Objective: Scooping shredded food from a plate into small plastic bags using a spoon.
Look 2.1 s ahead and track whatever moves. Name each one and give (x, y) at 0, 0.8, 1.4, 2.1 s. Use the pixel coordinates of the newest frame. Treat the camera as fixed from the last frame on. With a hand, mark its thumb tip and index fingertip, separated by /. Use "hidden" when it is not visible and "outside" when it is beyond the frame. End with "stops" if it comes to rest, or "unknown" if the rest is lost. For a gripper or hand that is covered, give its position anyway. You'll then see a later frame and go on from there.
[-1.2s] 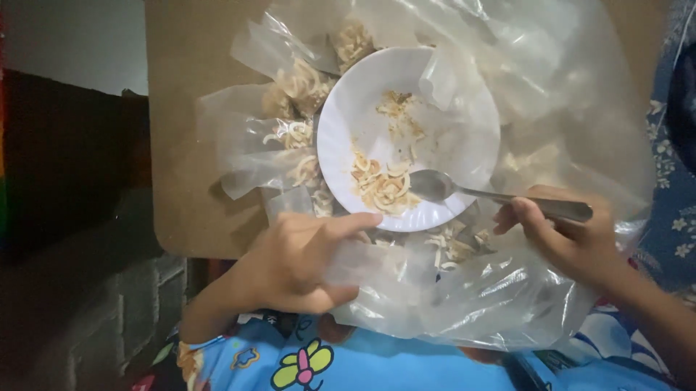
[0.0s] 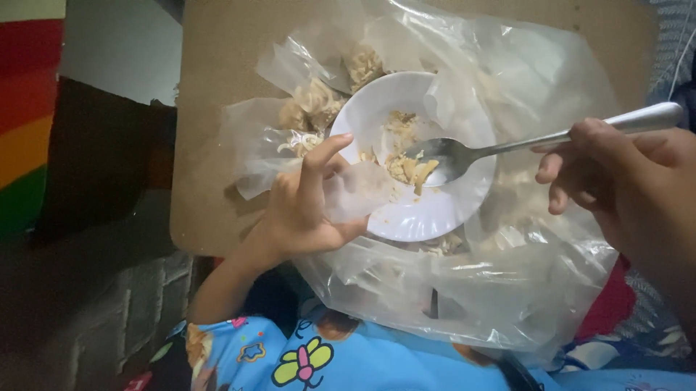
metal spoon: (527, 143) (541, 223) (657, 238) (658, 267)
small clear plastic bag: (357, 192) (334, 187) (369, 172) (543, 221)
left hand: (371, 217)/(342, 141) (357, 218)/(340, 141) (390, 207)/(400, 139) (524, 193)/(556, 196)
right hand: (577, 122)/(551, 161) (584, 295)/(573, 220) (548, 297)/(502, 264) (570, 331)/(533, 290)

